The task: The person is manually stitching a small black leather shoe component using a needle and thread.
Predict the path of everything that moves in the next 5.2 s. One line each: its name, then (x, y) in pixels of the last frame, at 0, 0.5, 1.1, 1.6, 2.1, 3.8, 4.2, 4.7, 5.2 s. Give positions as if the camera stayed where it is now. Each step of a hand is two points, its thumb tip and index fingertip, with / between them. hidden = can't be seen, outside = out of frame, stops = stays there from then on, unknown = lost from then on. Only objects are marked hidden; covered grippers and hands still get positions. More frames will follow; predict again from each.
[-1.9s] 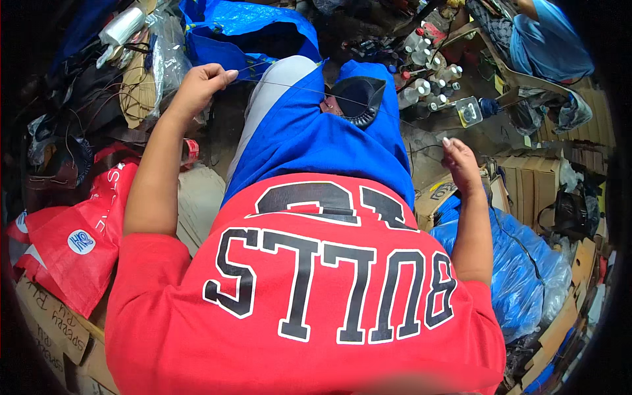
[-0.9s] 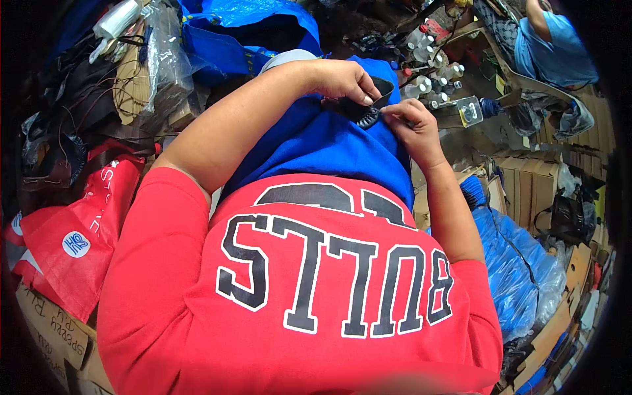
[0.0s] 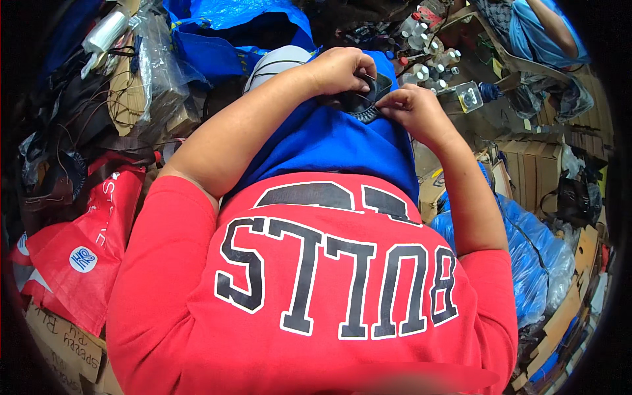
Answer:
sewing needle with dark thread: (373, 105) (385, 102) (387, 106) (388, 110) (389, 115) (384, 103) (382, 99) (377, 100) (377, 101)
long dark thread: (276, 67) (273, 67) (359, 92) (346, 82) (292, 57) (286, 50) (280, 53) (297, 55) (296, 54)
left hand: (365, 90)/(370, 79) (348, 93)/(347, 79) (328, 19)/(318, 48) (340, 49)/(340, 45) (395, 103)/(387, 93) (378, 97)/(388, 94) (378, 95)/(389, 91) (342, 98)/(351, 95) (352, 94)/(363, 91)
right hand: (388, 112)/(382, 105) (391, 101)/(389, 103) (434, 80)/(430, 103) (433, 112)/(430, 103) (395, 122)/(408, 126) (397, 110)/(389, 104) (388, 111)/(383, 102) (388, 122)/(383, 106) (398, 109)/(386, 101)

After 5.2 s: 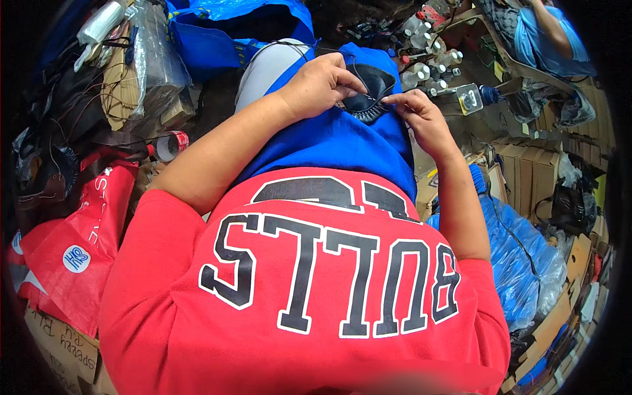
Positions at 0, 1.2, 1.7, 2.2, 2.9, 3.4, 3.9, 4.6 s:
sewing needle with dark thread: (376, 100) (376, 98) (378, 99) (396, 104) (396, 101) (398, 106) (385, 100) (468, 89)
long dark thread: (294, 49) (295, 48) (295, 46) (296, 48) (294, 51) (294, 52) (300, 53) (411, 87)
left hand: (351, 92)/(362, 90) (351, 99)/(364, 91) (370, 98)/(371, 91) (359, 98)/(358, 94) (365, 96)/(366, 91) (387, 106)/(363, 95) (375, 95)/(365, 91) (342, 94)/(340, 91)
right hand: (397, 109)/(385, 101) (389, 115)/(381, 101) (384, 105)/(382, 96) (397, 114)/(399, 113) (422, 104)/(423, 97) (413, 121)/(412, 120) (400, 101)/(399, 97) (488, 94)/(483, 90)

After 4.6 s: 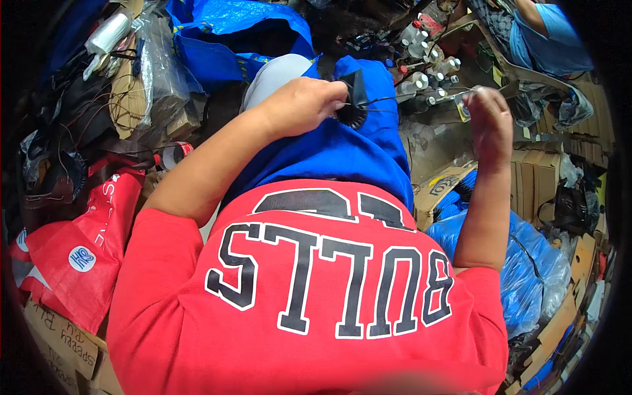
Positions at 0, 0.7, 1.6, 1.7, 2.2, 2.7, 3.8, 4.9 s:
black leather shoe upper: (354, 100) (354, 101) (351, 101) (351, 101) (351, 101) (351, 101) (363, 112) (360, 112)
sewing needle with dark thread: (460, 95) (314, 99) (57, 79) (62, 79) hidden hidden hidden hidden
sewing needle with dark thread: hidden hidden hidden hidden hidden (414, 113) (379, 116) (363, 109)
long dark thread: (405, 96) (342, 96) (274, 74) (275, 75) (363, 108) (344, 103) (273, 73) (276, 71)
left hand: (339, 106)/(336, 103) (305, 101)/(302, 97) (61, 78)/(55, 81) (68, 71)/(62, 73) (299, 93)/(281, 102) (303, 74)/(307, 50) (371, 110)/(376, 107) (363, 101)/(376, 99)
right hand: (479, 98)/(474, 95) (373, 97)/(385, 101) (533, 173)/(534, 170) (528, 182)/(530, 178) (411, 127)/(422, 138) (426, 115)/(420, 104) (388, 123)/(386, 117) (392, 111)/(389, 113)

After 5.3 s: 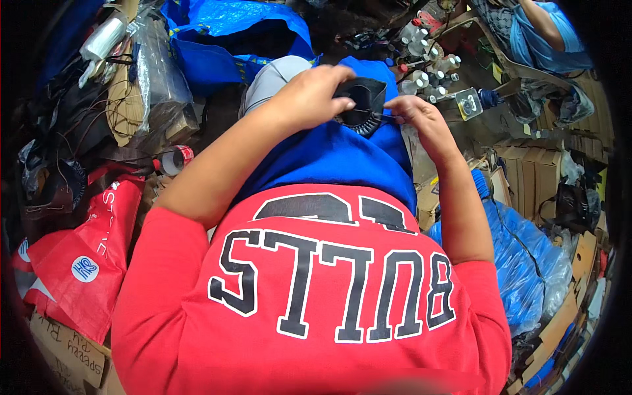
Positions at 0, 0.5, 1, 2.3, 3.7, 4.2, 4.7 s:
black leather shoe upper: (361, 104) (356, 103) (356, 103) (367, 120) (365, 113) stops
sewing needle with dark thread: (389, 114) (386, 114) (387, 116) (376, 127) (379, 116) stops
long dark thread: (272, 79) (370, 106) (308, 92) (274, 87) hidden hidden hidden
left hand: (347, 104)/(347, 93) (307, 34)/(332, 57) (243, 66)/(242, 48) (383, 114)/(376, 106) (369, 105)/(384, 103) (374, 111)/(385, 108) (372, 111)/(385, 108)
right hand: (390, 115)/(387, 113) (429, 82)/(422, 98) (435, 137)/(434, 123) (378, 136)/(391, 142) (389, 128)/(386, 122) (389, 128)/(385, 117) (390, 126)/(382, 117)

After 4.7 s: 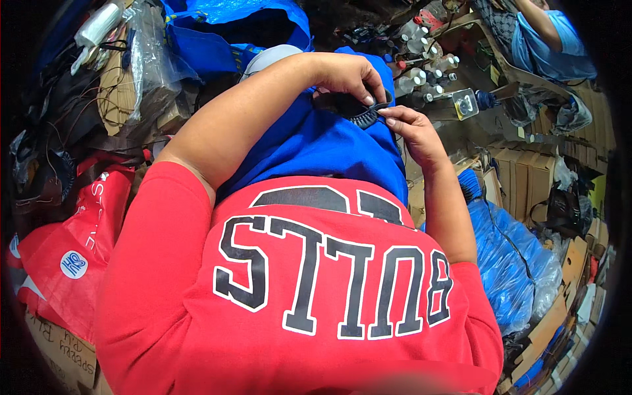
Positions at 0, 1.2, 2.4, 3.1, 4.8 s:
black leather shoe upper: (361, 109) (362, 102) (365, 103) (364, 101) (356, 97)
long dark thread: hidden (266, 76) (269, 74) (265, 73) (346, 93)
left hand: (370, 106)/(382, 104) (344, 97)/(357, 99) (349, 104)/(362, 104) (356, 106)/(364, 98) (320, 97)/(319, 94)
right hand: (387, 122)/(379, 112) (397, 124)/(379, 110) (389, 123)/(379, 112) (383, 121)/(378, 105) (399, 116)/(399, 116)

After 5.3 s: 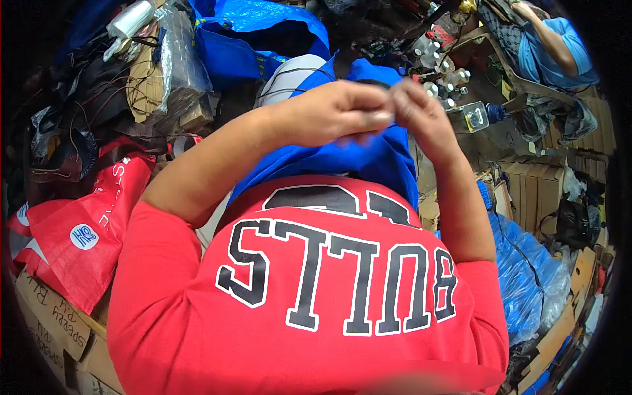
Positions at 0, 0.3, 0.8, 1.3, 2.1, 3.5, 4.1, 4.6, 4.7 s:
black leather shoe upper: (369, 102) (368, 102) (368, 102) (368, 102) (375, 113) (367, 101) (367, 101) (374, 112) (378, 116)
sewing needle with dark thread: (211, 27) (122, 21) hidden hidden hidden hidden hidden hidden hidden
long dark thread: (286, 79) (279, 50) (373, 104) (313, 91) (292, 68) (355, 96) (369, 99) (297, 70) (295, 70)
left hand: (387, 124)/(375, 130) (119, 24)/(117, 22) (344, 98)/(354, 85) (241, 57)/(244, 54) (389, 112)/(388, 105) (319, 84)/(320, 76) (340, 36)/(341, 61) (393, 105)/(389, 89) (397, 109)/(391, 94)
right hand: (396, 97)/(386, 102) (500, 175)/(499, 169) (414, 135)/(412, 117) (439, 132)/(433, 134) (402, 116)/(400, 111) (394, 121)/(400, 115) (446, 110)/(437, 127) (395, 121)/(405, 127) (396, 128)/(410, 133)

